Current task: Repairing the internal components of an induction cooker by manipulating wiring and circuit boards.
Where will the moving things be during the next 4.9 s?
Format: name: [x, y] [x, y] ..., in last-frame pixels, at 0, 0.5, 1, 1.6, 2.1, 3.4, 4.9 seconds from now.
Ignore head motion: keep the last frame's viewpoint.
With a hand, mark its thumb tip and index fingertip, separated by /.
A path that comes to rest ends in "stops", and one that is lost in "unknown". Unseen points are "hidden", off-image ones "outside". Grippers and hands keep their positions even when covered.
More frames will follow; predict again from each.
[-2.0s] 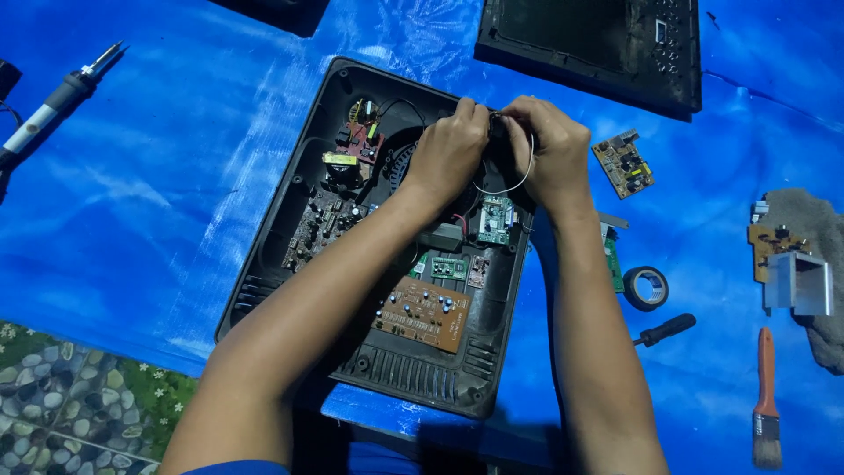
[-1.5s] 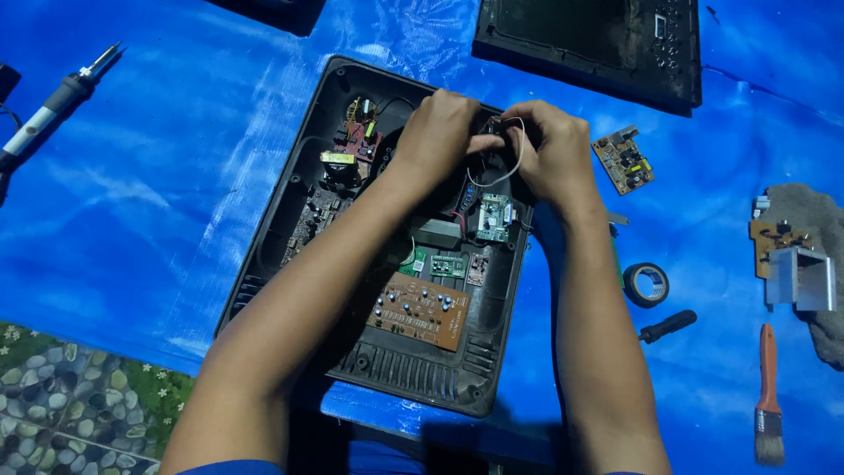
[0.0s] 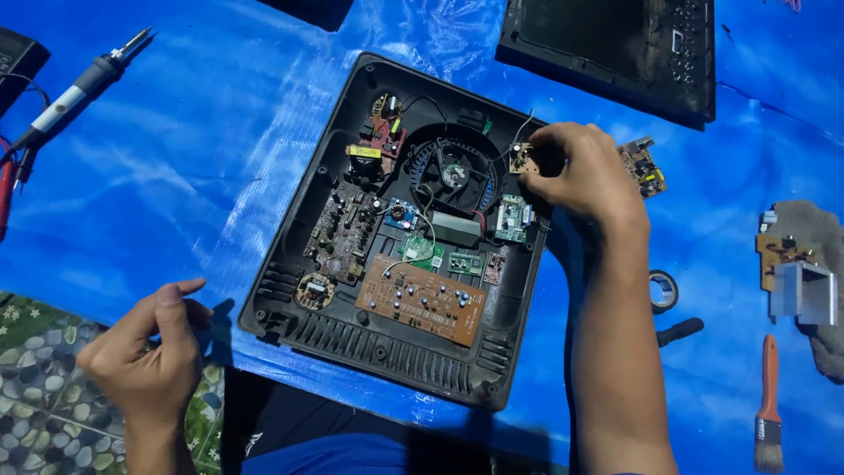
short thin black wire: hidden hidden hidden hidden hidden [552, 252] [562, 235]
left hand: [174, 278]/[190, 277] [175, 267]/[208, 270] [181, 264]/[212, 270] [190, 263]/[220, 269] [199, 266]/[219, 267] [263, 298]/[259, 286] [219, 336]/[205, 323]
right hand: [534, 172]/[539, 140] [525, 170]/[538, 142] [528, 163]/[542, 141] [564, 140]/[581, 83] [566, 214]/[569, 144] [704, 223]/[726, 189] [574, 235]/[565, 228]

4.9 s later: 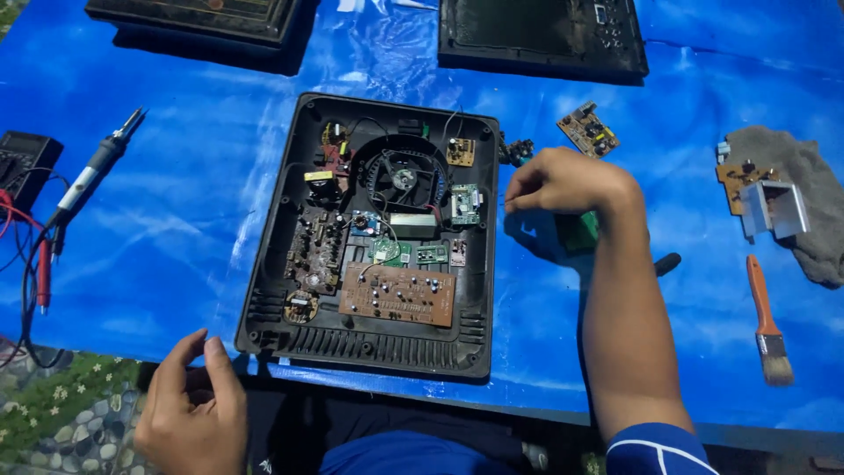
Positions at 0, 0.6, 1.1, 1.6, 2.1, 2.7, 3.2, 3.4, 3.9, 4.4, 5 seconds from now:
short thin black wire: [501, 211] [393, 324] [388, 381] [389, 326] [360, 284] [314, 283] [183, 312] [193, 313] [198, 311] [196, 319] [196, 327]
left hand: [208, 351]/[195, 341] [377, 344]/[351, 298] [385, 389]/[372, 402] [359, 368]/[347, 389] [326, 328]/[328, 378] [268, 316]/[274, 366] [123, 348]/[188, 372] [140, 338]/[201, 364] [147, 336]/[206, 358] [148, 340]/[207, 362] [147, 347]/[208, 371]
right hand: [517, 209]/[510, 205] [434, 334]/[438, 325] [421, 376]/[429, 371] [445, 290]/[437, 284] [419, 244]/[414, 236] [398, 257]/[387, 243] [376, 271]/[360, 257] [372, 279]/[357, 266] [372, 290]/[360, 280] [361, 295]/[351, 290] [365, 295]/[352, 292]

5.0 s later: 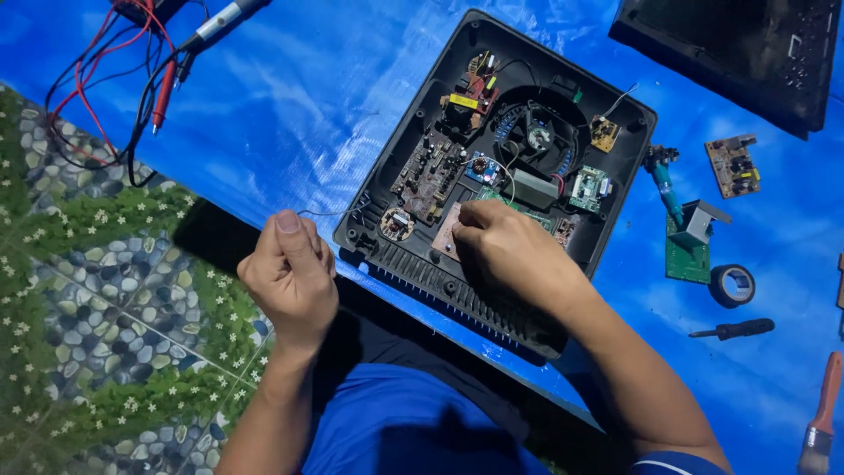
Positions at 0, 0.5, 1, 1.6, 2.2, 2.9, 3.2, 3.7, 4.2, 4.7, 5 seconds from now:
short thin black wire: [332, 212] [341, 222] [499, 255] [528, 238] [543, 195] [568, 188] [556, 202] [555, 217] [552, 209] [559, 216] [565, 219]
left hand: [280, 215]/[322, 260] [291, 223]/[331, 269] [463, 254]/[459, 281] [507, 245]/[500, 253] [468, 218]/[476, 209] [554, 231]/[553, 195] [545, 217]/[553, 215] [541, 222]/[531, 239] [518, 221]/[504, 225] [536, 218]/[519, 234] [541, 222]/[524, 240]
right hand: [471, 239]/[458, 231] [498, 239]/[481, 221] [535, 239]/[521, 207] [549, 247]/[546, 229] [615, 198]/[618, 179] [572, 212]/[574, 204] [563, 203]/[581, 164] [574, 215]/[566, 208] [594, 210]/[582, 200] [589, 219]/[579, 206] [585, 221]/[581, 213]

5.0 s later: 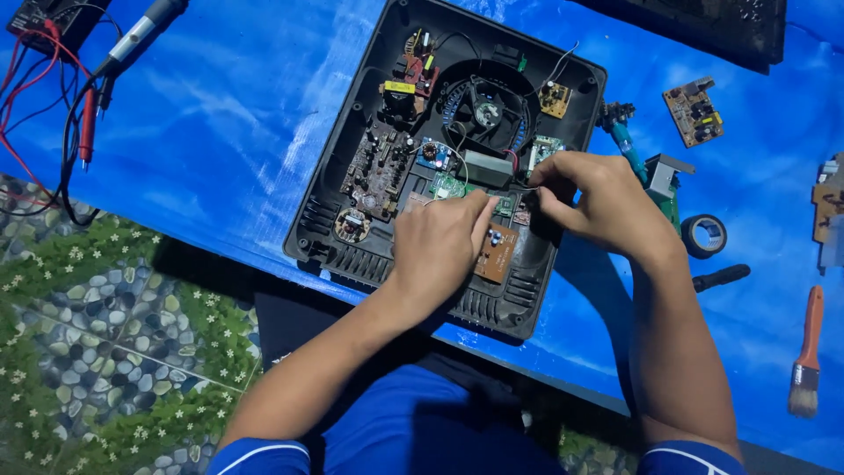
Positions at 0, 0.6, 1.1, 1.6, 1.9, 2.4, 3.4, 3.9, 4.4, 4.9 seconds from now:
short thin black wire: [517, 191] [519, 192] [520, 193] [521, 196] [529, 198] [531, 196] [526, 203] [523, 207] [521, 198] [527, 196]
left hand: [489, 199]/[476, 219] [489, 204]/[482, 220] [493, 200]/[482, 219] [501, 208]/[489, 223] [521, 221]/[510, 235] [521, 219]/[506, 239] [513, 219]/[503, 233] [513, 221]/[506, 234] [514, 211]/[497, 222] [519, 208]/[505, 217]
right hand: [539, 190]/[535, 182] [543, 187]/[539, 182] [541, 187]/[544, 185] [538, 197]/[543, 195] [539, 198]/[545, 193] [542, 198]/[545, 191] [535, 221]/[538, 202] [530, 224]/[539, 204] [530, 213]/[538, 201] [535, 199]/[548, 201]

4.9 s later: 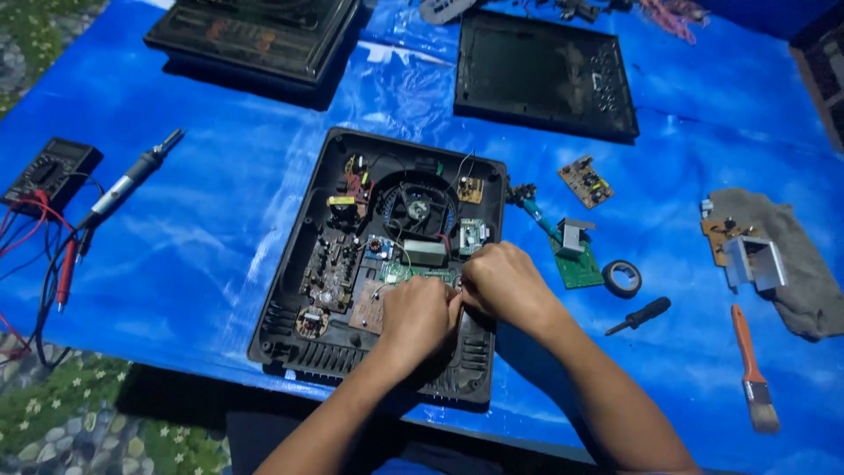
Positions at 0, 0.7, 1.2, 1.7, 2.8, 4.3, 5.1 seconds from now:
right hand: [468, 289]/[480, 289] [468, 285]/[476, 289] [471, 280]/[474, 278] [465, 278]/[474, 278] [473, 273]/[462, 272] [465, 277]/[457, 266] [458, 291]/[460, 277]

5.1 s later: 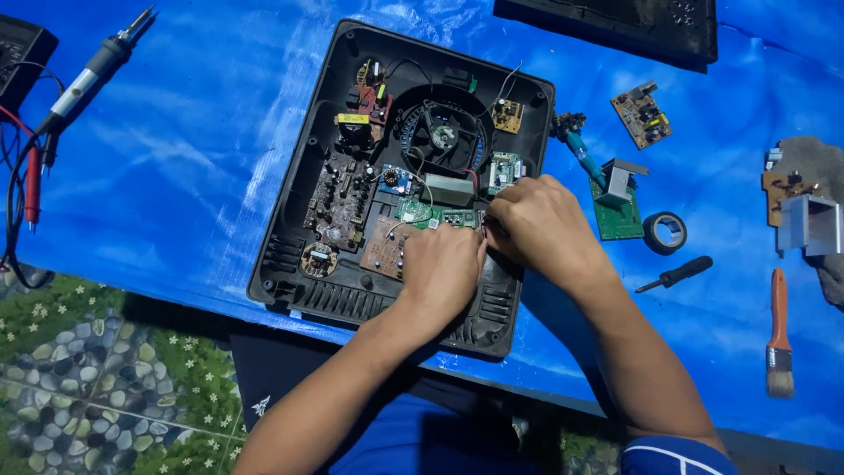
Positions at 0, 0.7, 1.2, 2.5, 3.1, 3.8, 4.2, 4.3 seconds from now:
right hand: [492, 234]/[496, 218] [491, 229]/[494, 213] [508, 223]/[494, 215] [505, 218]/[492, 210] [502, 218]/[491, 213] [490, 230]/[495, 219] stops

